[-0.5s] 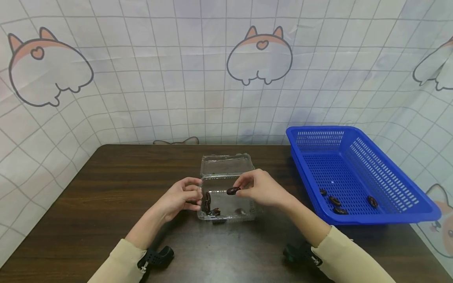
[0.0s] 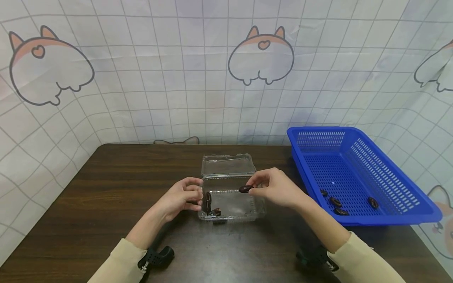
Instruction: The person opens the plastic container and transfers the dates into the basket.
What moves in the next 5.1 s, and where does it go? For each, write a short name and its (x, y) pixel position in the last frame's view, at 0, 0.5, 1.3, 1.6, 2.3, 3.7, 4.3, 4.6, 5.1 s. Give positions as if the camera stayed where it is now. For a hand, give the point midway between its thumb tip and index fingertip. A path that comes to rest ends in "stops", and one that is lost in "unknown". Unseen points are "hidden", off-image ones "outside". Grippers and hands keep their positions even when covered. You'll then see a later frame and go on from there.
dark brown date: (246, 189) (263, 180) (290, 172) (304, 169) (322, 170) hidden hidden hidden hidden
right hand: (247, 188) (263, 181) (289, 172) (303, 170) (321, 170) (299, 170) (263, 181) (247, 188) (227, 195)

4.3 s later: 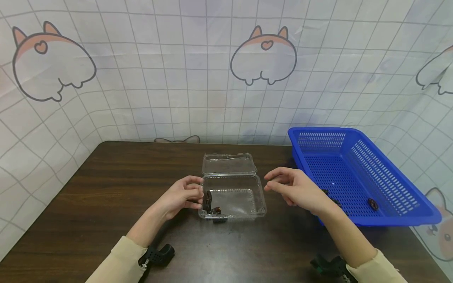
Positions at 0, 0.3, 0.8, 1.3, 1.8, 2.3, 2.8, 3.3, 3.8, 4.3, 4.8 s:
dark brown date: (216, 211) (216, 211) (216, 211) (216, 211) (216, 211) (213, 210) (213, 207) (215, 204) (224, 198) (235, 193) (248, 183)
right hand: (264, 181) (248, 187) (228, 195) (220, 204) (216, 209) (215, 208) (213, 203) (217, 196) (226, 193) (237, 188) (250, 179)

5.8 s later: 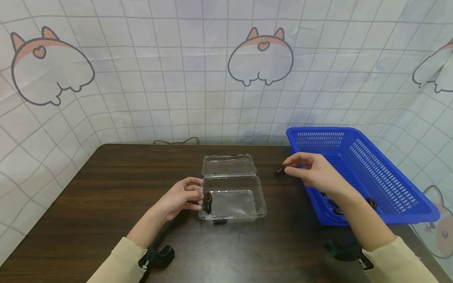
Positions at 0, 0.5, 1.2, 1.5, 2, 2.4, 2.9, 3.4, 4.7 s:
dark brown date: (280, 171) (303, 169) (322, 173) (326, 177) (346, 203) stops
right hand: (281, 166) (304, 165) (322, 169) (326, 172) (321, 174) (306, 173) (284, 174) (263, 181) (220, 194)

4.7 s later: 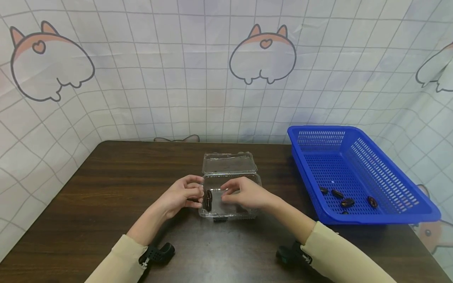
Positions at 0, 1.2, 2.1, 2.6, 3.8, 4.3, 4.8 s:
dark brown date: (208, 199) (208, 199) (210, 201) (212, 198) (238, 179) (256, 171) (273, 164)
right hand: (221, 192) (211, 196) (210, 200) (211, 197) (235, 180) (254, 170) (270, 163)

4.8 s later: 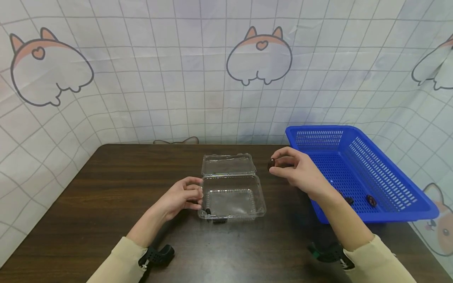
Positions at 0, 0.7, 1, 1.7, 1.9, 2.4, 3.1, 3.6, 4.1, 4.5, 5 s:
dark brown date: (271, 164) (292, 159) (301, 162) (319, 167) (322, 166) (339, 205) stops
right hand: (268, 164) (288, 159) (297, 160) (314, 164) (317, 165) (321, 167) (293, 162) (268, 168) (245, 185) (236, 192) (226, 199)

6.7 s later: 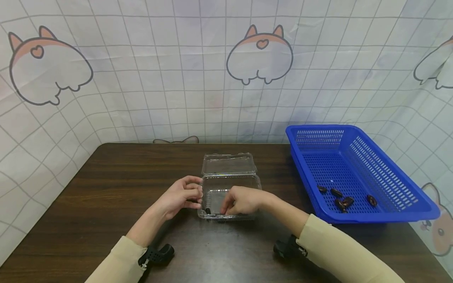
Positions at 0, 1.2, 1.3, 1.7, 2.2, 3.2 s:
dark brown date: (222, 219) (214, 216) (213, 215) (213, 206) (220, 198) (242, 178)
right hand: (224, 211) (216, 212) (216, 211) (218, 204) (224, 196) (244, 179)

